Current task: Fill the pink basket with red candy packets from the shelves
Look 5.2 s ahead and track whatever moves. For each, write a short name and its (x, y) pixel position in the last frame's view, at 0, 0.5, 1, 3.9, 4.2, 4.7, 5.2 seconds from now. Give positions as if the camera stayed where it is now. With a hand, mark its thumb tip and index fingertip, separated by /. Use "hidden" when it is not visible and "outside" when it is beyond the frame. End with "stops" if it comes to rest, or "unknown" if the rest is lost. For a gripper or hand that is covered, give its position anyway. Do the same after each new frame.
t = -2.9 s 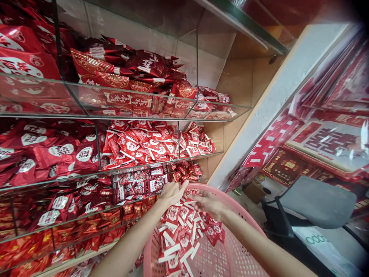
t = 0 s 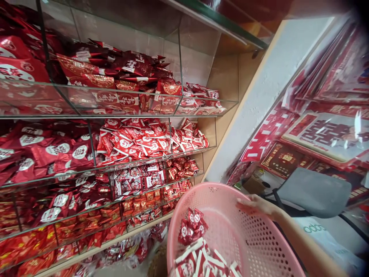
pink plastic basket: (228, 245) (207, 244) (203, 251) (182, 260) (192, 247) (198, 239) (192, 227)
right hand: (239, 198)/(241, 206) (211, 190)/(216, 196) unknown

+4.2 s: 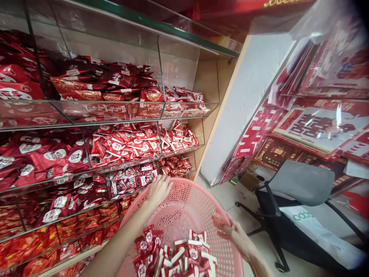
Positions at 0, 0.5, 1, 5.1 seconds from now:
pink plastic basket: (182, 235) (188, 228) (184, 218) (177, 227)
left hand: (174, 180)/(172, 177) (165, 184)/(158, 184) (163, 182)/(158, 182) (150, 193)/(137, 200)
right hand: (220, 221)/(215, 211) (219, 203)/(213, 196) (213, 196)/(209, 194) unknown

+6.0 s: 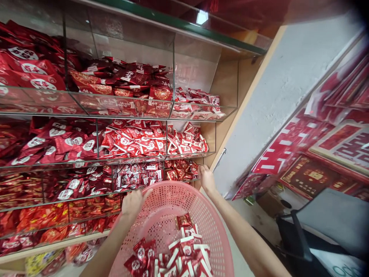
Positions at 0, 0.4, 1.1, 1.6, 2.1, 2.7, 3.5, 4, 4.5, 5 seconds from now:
red and gold candy packet: (199, 171) (184, 207) (174, 228) stops
red and gold candy packet: hidden hidden hidden hidden (193, 168) (193, 170) (197, 171) (188, 220) stops
right hand: (199, 170)/(197, 170) (189, 203)/(190, 207) (184, 204)/(183, 204) (186, 173)/(192, 174) (185, 174)/(193, 173) (185, 178)/(195, 171) (195, 175)/(198, 167) (196, 220)/(183, 217) (187, 195)/(181, 195) (179, 176)/(183, 169)

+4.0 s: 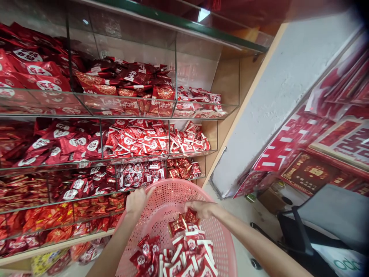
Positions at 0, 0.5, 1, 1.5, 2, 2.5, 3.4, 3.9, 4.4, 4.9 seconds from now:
red and gold candy packet: hidden hidden (183, 169) (187, 171) (184, 186) (180, 206) stops
red and gold candy packet: hidden hidden hidden hidden hidden hidden (178, 165) (186, 206) (192, 214) (198, 224)
right hand: (199, 217)/(186, 214) (190, 193)/(184, 192) (181, 174)/(185, 167) (186, 171)/(189, 167) unknown

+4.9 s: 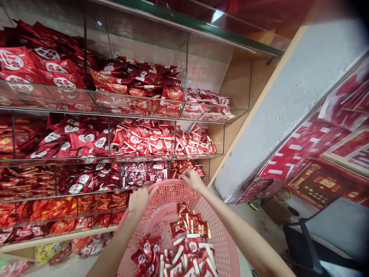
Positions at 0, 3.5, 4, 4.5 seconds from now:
right hand: (182, 176)/(183, 178) (186, 176)/(192, 174) (187, 179)/(190, 177) (199, 182)/(201, 178)

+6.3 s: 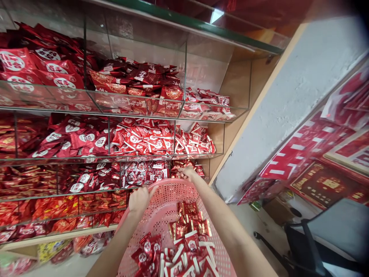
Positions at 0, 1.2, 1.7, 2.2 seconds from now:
red and gold candy packet: (182, 169) hidden (198, 216) (197, 214)

